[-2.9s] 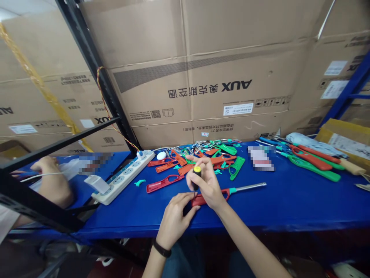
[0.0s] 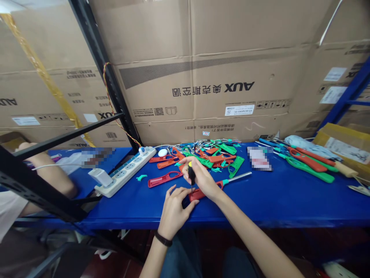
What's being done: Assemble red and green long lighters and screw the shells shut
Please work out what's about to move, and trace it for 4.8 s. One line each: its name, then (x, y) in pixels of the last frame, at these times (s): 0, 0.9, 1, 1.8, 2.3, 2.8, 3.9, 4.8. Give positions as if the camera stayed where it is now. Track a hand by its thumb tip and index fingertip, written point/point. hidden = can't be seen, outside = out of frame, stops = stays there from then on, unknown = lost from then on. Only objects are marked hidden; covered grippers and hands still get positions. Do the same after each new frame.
black and yellow screwdriver: (191, 174) (228, 160) (247, 160) (250, 179) (240, 183) (242, 177) (236, 176) (261, 179)
assembled red long lighter: (211, 188) (190, 198) (174, 200) (169, 246) (166, 277) (166, 277) hidden hidden
dark red shell half: (165, 179) (165, 179) (165, 179) (165, 179) (165, 179) (165, 179) (218, 199) (219, 185)
left hand: (196, 200)/(195, 192) (172, 214)/(175, 201) (155, 222)/(158, 210) (192, 242)/(181, 232) (199, 245)/(184, 232) unknown
right hand: (190, 160)/(181, 167) (224, 148)/(235, 160) (250, 144)/(253, 158) (257, 168)/(261, 177) (237, 180)/(243, 179) (239, 176)/(246, 173) (240, 183)/(234, 175) (268, 181)/(258, 173)

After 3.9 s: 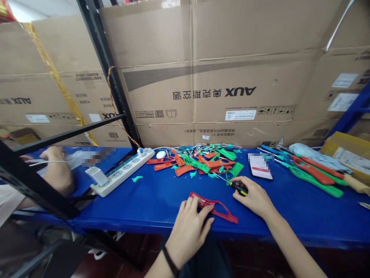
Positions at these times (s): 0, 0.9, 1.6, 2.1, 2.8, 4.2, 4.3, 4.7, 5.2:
black and yellow screwdriver: (234, 184) (262, 188) (271, 195) stops
dark red shell half: (213, 207) (215, 192) (214, 192) (208, 183) stops
orange-red shell half: (185, 169) (183, 168) (174, 156) (204, 189) (202, 200) (209, 199) (209, 199) (209, 199) (201, 203)
orange-red shell half: hidden hidden hidden (179, 160) (179, 160) (179, 160) (179, 160) (179, 159) (183, 184)
left hand: (211, 218)/(215, 206) (186, 171)/(180, 169) (165, 155)/(166, 155) (190, 182)/(183, 191) (198, 205)/(196, 197) (185, 177)/(185, 175) unknown
right hand: (238, 191)/(232, 182) (268, 191)/(258, 182) (207, 198)/(206, 180) (214, 180)/(214, 175) (213, 167)/(211, 158) (235, 164)/(226, 150) (233, 166)/(224, 150) (230, 172)/(222, 155) (207, 216)/(203, 200)

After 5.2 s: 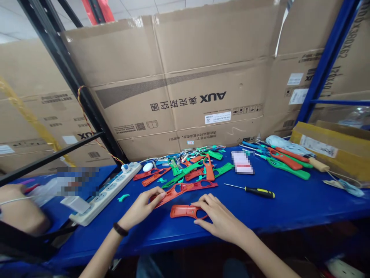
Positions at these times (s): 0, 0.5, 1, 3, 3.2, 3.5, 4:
orange-red shell half: (191, 212) (188, 219) (190, 214) (198, 208) (195, 207) (193, 209) (194, 211)
orange-red shell half: (170, 195) (195, 202) (194, 199) stops
metal lighter tube with teal collar: hidden hidden hidden hidden (220, 135) (217, 129) (214, 202)
left hand: (166, 195)/(166, 201) (181, 191)/(180, 191) (172, 164)/(170, 165) unknown
right hand: (196, 224)/(191, 208) (199, 224)/(195, 212) (199, 220)/(195, 210) (200, 214)/(199, 210) (200, 215)/(199, 210) (202, 210)/(199, 207) (198, 196)/(192, 194)

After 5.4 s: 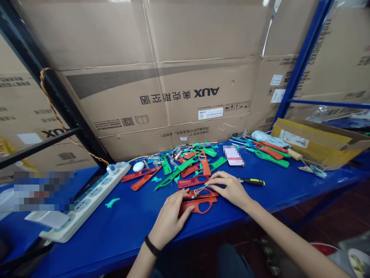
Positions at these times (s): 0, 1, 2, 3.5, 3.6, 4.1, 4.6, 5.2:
metal lighter tube with teal collar: (217, 185) (223, 189) (226, 187) (225, 183) (225, 184) (227, 190) (229, 191) (229, 196)
right hand: (209, 185)/(205, 186) (208, 186)/(209, 189) (209, 193)/(210, 194) (208, 192)/(209, 192) (207, 193)/(208, 193) (210, 194)/(210, 195) (208, 195)/(208, 196) (208, 198)/(207, 198)

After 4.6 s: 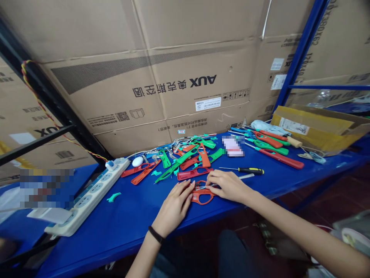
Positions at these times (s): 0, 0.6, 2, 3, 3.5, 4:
left hand: (193, 196)/(197, 184) (193, 196)/(197, 184) (192, 204)/(195, 189) unknown
right hand: (208, 186)/(208, 187) (207, 188)/(206, 189) (205, 187)/(204, 188) (216, 184)/(211, 184) (219, 185)/(213, 185) (220, 185)/(213, 185)

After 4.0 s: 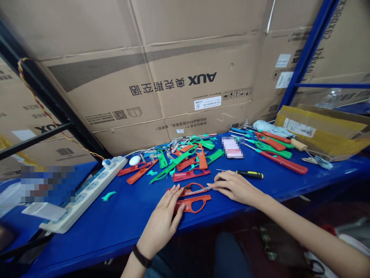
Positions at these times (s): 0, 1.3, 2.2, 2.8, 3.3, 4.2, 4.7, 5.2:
orange-red shell half: (189, 190) (181, 191) stops
small teal trigger piece: hidden hidden (172, 171) (176, 171) (174, 168) (184, 182) (190, 185) (188, 188)
left hand: (183, 206)/(185, 189) (151, 169)/(154, 169) (170, 173)/(174, 170) (177, 172)/(173, 171) (175, 171)/(174, 168) (178, 173)/(182, 173) (181, 188)/(181, 186) (181, 190)/(181, 189)
right hand: (216, 188)/(208, 188) (183, 153)/(184, 157) (181, 169)/(182, 172) (182, 170)/(182, 172) (183, 171)/(174, 164) (189, 184)/(191, 185) (197, 184)/(198, 186) (192, 185)/(194, 186)

